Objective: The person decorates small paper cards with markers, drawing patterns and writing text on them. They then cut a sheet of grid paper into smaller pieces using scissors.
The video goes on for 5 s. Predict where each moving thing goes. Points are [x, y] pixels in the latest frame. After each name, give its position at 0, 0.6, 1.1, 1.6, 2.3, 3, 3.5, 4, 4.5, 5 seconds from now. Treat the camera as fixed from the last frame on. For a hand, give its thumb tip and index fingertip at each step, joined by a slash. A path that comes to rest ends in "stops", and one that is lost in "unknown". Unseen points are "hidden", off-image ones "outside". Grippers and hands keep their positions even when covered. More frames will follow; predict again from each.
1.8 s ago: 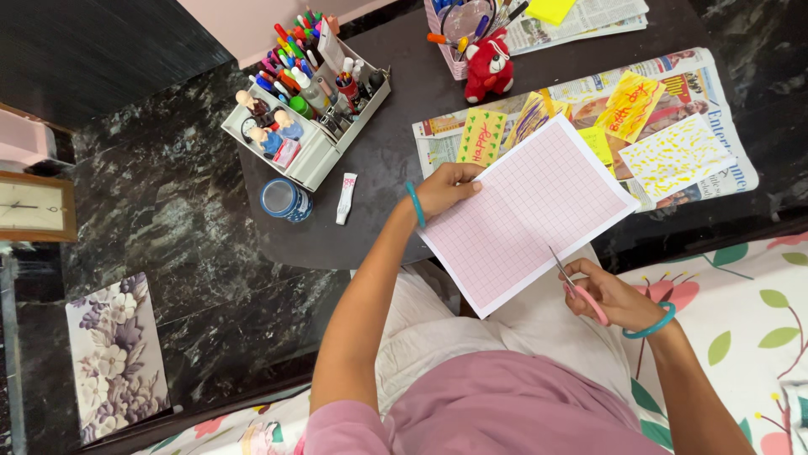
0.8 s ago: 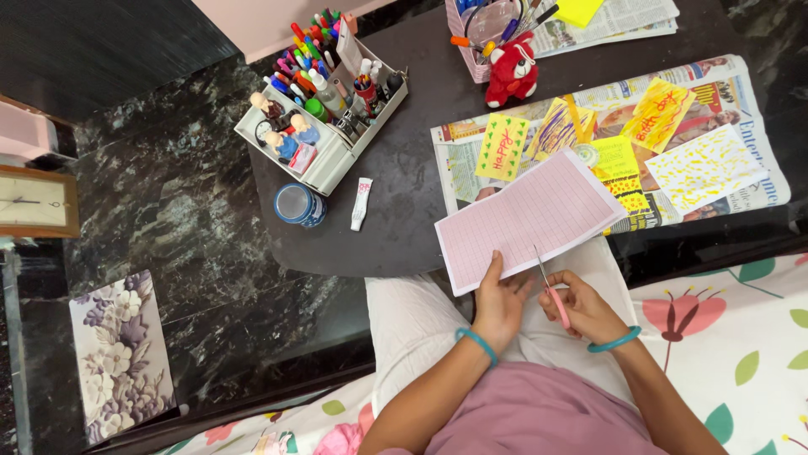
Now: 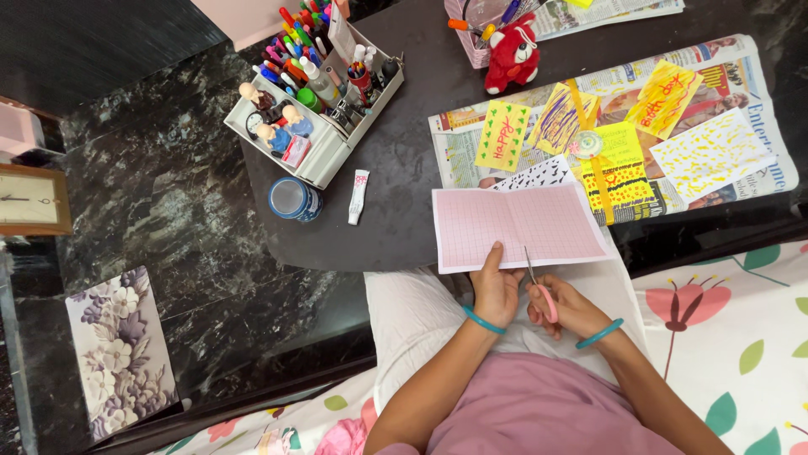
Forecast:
pink-handled scissors: [538, 284] [538, 284] [542, 275] [566, 315] [543, 276] [537, 266] [538, 259] [543, 254] [543, 250] [546, 244]
pink grid paper sheet: [518, 227] [517, 225] [512, 220] [500, 218] [501, 212] [493, 212] [505, 211] [515, 207] [509, 211] [507, 214]
left hand: [499, 245]/[495, 231] [500, 246]/[505, 233] [504, 245]/[518, 236] [490, 240]/[498, 225] [495, 242]/[501, 226] [498, 246]/[502, 229] [500, 248]/[513, 237] [507, 249]/[519, 235] [509, 250]/[518, 234] [508, 251]/[511, 231]
right hand: [529, 291]/[527, 294] [524, 288]/[527, 291] [526, 285]/[533, 278] [555, 330]/[554, 318] [540, 281]/[535, 291] [527, 272]/[533, 275] [525, 271]/[536, 268] [526, 266]/[548, 258] [524, 267]/[548, 251] [529, 258]/[554, 242]

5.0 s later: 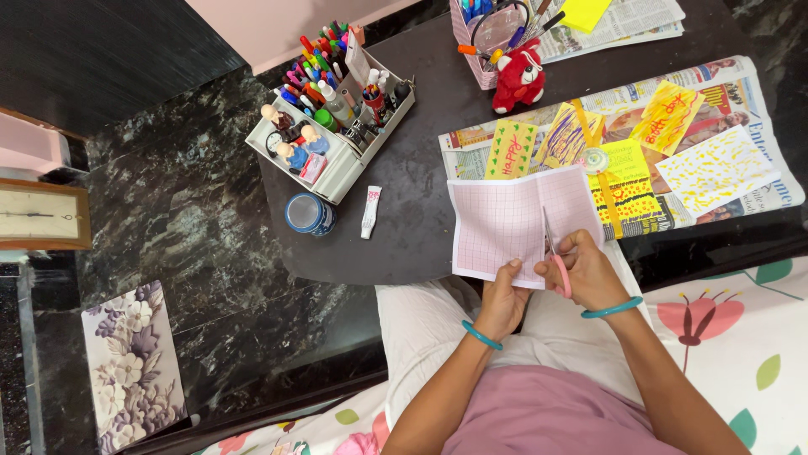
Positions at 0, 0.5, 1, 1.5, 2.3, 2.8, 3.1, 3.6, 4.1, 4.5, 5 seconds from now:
pink-handled scissors: [554, 254] [549, 242] [545, 233] [537, 220] [425, 207] [427, 198] stops
pink grid paper sheet: [515, 225] [512, 223] [495, 229] [487, 228] [381, 252] [382, 271] [442, 249] [516, 242] [522, 242] [384, 235] [333, 272]
left hand: [516, 261]/[519, 242] [512, 259]/[518, 243] [507, 259]/[520, 242] [497, 258]/[511, 244] [393, 281]/[393, 282] [401, 289]/[388, 287] [461, 296]/[444, 287] [446, 261]/[448, 258] [448, 261]/[444, 252] [345, 286]/[338, 278] [313, 311]/[307, 303]
right hand: [537, 268]/[562, 253] [532, 255]/[557, 237] [529, 246]/[555, 228] [519, 227]/[542, 215] [422, 207]/[441, 203] [409, 231]/[419, 212] [450, 287]/[454, 236] [591, 225]/[598, 201] [610, 217]/[610, 216] [490, 218]/[488, 210] [422, 214]/[437, 213]

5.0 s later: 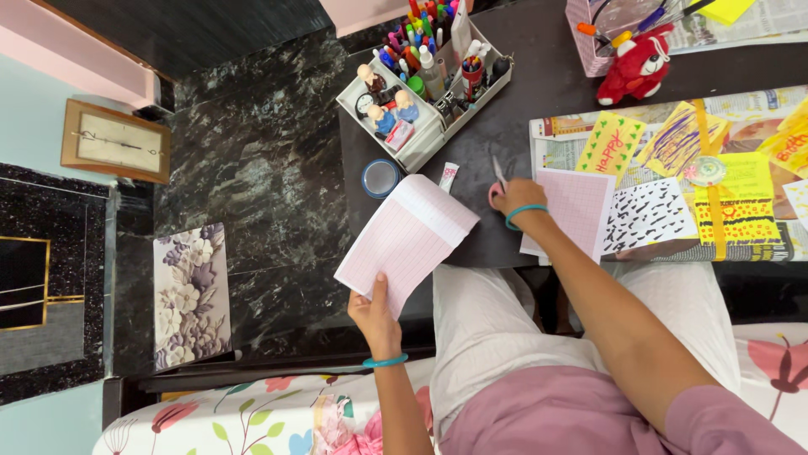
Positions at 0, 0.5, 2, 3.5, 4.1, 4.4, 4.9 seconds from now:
pink-handled scissors: [500, 182] [570, 273] [525, 253] [512, 228] [504, 219] [500, 215] [492, 216]
pink grid paper sheet: [404, 240] [452, 199] [461, 220] [452, 232] [451, 234] [452, 239] [449, 244]
left hand: [380, 275]/[374, 266] [423, 233]/[418, 223] [430, 249]/[425, 242] [429, 253]/[426, 244] [430, 256]/[426, 246] [431, 259]/[428, 251] [428, 263]/[426, 254]
right hand: [495, 197]/[511, 198] [575, 294]/[567, 280] [528, 269]/[535, 275] [509, 240]/[520, 251] [499, 229]/[513, 244] [498, 224]/[506, 238] [487, 225]/[505, 240]

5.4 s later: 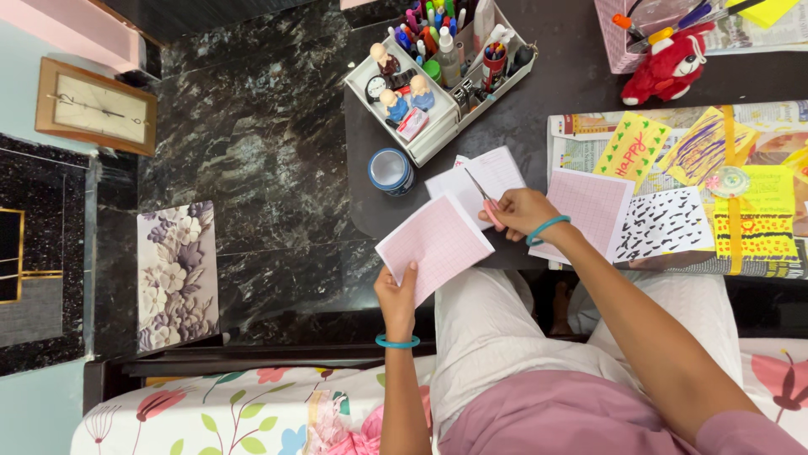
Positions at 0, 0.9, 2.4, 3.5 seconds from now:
pink-handled scissors: [486, 201] [510, 191] stops
pink grid paper sheet: [434, 246] [557, 237] [662, 286] [700, 223]
left hand: [414, 264]/[410, 257] [518, 243]/[521, 236] [591, 225]/[642, 236] [677, 216]/[677, 192]
right hand: [483, 215]/[503, 221] [600, 232]/[601, 232] [726, 332]/[718, 323] [713, 270]/[711, 260]

